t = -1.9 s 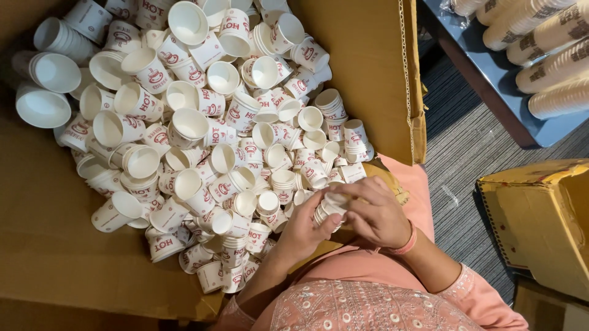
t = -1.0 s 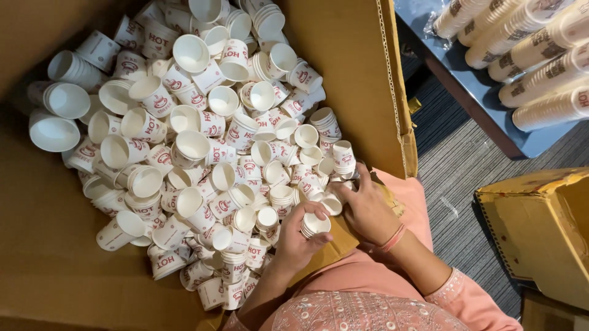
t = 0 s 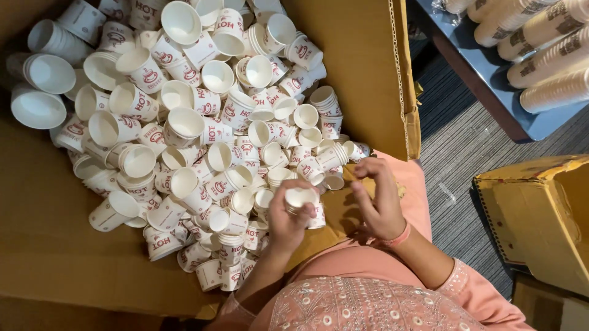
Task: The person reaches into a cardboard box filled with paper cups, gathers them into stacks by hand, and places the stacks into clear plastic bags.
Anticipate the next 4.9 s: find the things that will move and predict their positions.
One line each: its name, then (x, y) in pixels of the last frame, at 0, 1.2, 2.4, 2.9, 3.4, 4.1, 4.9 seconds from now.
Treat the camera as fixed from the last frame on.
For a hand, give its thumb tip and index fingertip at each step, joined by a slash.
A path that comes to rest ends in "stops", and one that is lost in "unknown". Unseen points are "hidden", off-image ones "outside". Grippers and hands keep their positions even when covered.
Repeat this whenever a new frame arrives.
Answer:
tall stack of paper cups: (299, 201) (272, 197) (295, 209) (302, 211) (307, 204) (301, 202) (322, 203)
small white paper cup: hidden hidden hidden hidden (330, 142) (348, 174) (336, 186)
left hand: (315, 215)/(316, 193) (273, 209)/(274, 178) (296, 218)/(297, 187) (311, 229)/(296, 169) (320, 211)/(294, 169) (307, 205)/(297, 189) (336, 215)/(322, 175)
right hand: (365, 184)/(362, 174) (314, 230)/(309, 208) (311, 217)/(314, 206) (328, 225)/(310, 214) (332, 164)/(333, 151) (344, 182)/(356, 160) (345, 206)/(346, 191)

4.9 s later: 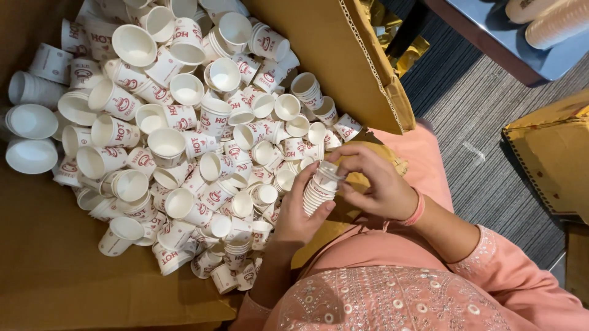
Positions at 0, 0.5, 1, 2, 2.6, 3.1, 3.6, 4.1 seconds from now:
small nested paper cups: hidden hidden hidden hidden (322, 115) (337, 179) hidden hidden
nested HOT paper cups: (306, 90) (306, 90) (306, 90) (306, 90) (306, 90) (306, 90) (306, 90) (319, 109)
left hand: (335, 202)/(314, 162) (339, 204)/(318, 163) (338, 204)/(322, 166) (338, 201)/(316, 165) (326, 198)/(295, 160) (343, 211)/(323, 168) (342, 215)/(320, 166) (333, 207)/(305, 163)
right hand: (340, 191)/(338, 177) (348, 190)/(339, 175) (352, 187)/(345, 172) (346, 190)/(340, 178) (337, 128)/(332, 122) (357, 187)/(347, 181) (340, 196)/(337, 191) (327, 125)/(327, 115)

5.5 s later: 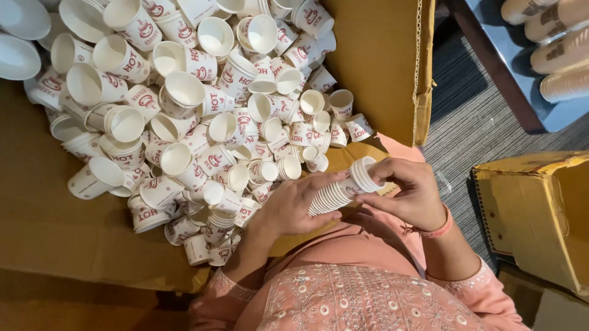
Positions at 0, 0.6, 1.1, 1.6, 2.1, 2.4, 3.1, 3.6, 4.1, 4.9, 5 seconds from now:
tall stack of paper cups: (329, 198) (342, 193) (341, 195) (344, 195) (346, 192) (339, 193) (347, 194) (319, 183) (338, 180) (343, 190) (349, 194)
nested HOT paper cups: (361, 177) (357, 179) (379, 166) (391, 159) (359, 183) (370, 176) hidden hidden hidden hidden hidden
small nested paper cups: hidden hidden hidden hidden hidden hidden hidden (357, 113) (344, 162) hidden hidden
small nested paper cups: hidden hidden hidden hidden hidden hidden hidden hidden (328, 109) (380, 112) (350, 148)
left hand: (339, 218)/(338, 171) (341, 226)/(341, 172) (335, 223)/(334, 176) (340, 231)/(340, 177) (340, 232)/(339, 169) (339, 230)/(339, 175) (343, 233)/(347, 174) (333, 199)/(316, 150) (342, 207)/(332, 151) (338, 204)/(327, 151) (337, 204)/(321, 148)
right hand: (361, 201)/(370, 187) (371, 192)/(370, 182) (389, 184)/(394, 175) (403, 180)/(406, 172) (382, 192)/(366, 188) (377, 196)/(376, 186) (367, 142)/(351, 126) (373, 129)/(376, 101) (363, 172)/(348, 161) (392, 130)/(386, 119) (375, 168)/(360, 150)

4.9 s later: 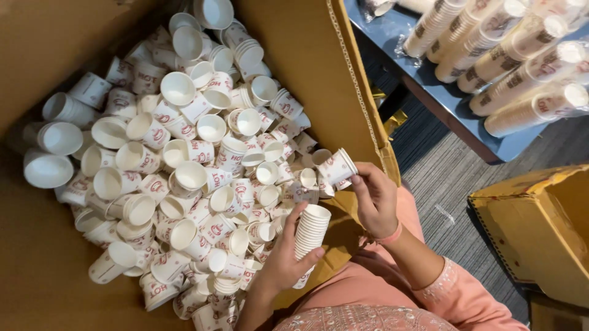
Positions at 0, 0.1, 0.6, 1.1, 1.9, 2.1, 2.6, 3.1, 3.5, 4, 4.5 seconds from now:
tall stack of paper cups: (309, 239) (316, 241) (345, 260) (533, 171) (542, 92) (551, 92) (542, 110) (436, 134) stops
short stack of paper cups: hidden hidden hidden hidden hidden hidden hidden (288, 192) (293, 205) (314, 227) (311, 237)
small nested paper cups: (337, 166) (322, 198) hidden hidden hidden hidden hidden hidden hidden hidden hidden
left hand: (323, 251)/(305, 204) (323, 251)/(300, 202) (309, 240)/(303, 204) (303, 235)/(307, 198) (304, 238)/(303, 200) (306, 238)/(306, 201) (308, 235)/(309, 202) (346, 281)/(359, 261) (327, 266)/(338, 252) (325, 243)/(312, 215) (329, 243)/(312, 218)
right hand: (352, 177)/(345, 170) (350, 211)/(333, 198) (322, 249)/(310, 230) (446, 170)/(466, 149) (489, 111)/(525, 101) (493, 108)/(525, 103) (491, 132)/(546, 123) (314, 224)/(305, 207) (309, 213)/(308, 204) (331, 230)/(328, 222) (346, 218)/(341, 211)

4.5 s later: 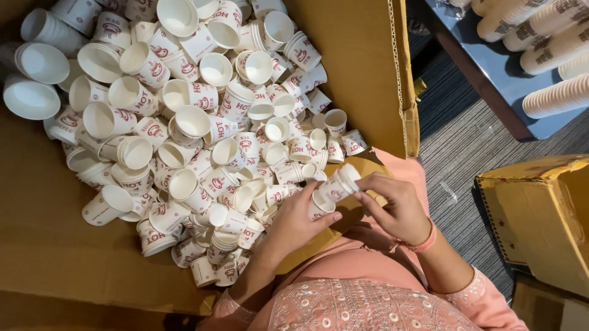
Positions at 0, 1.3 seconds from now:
right hand: (361, 192)/(357, 184) (352, 207)/(335, 195)

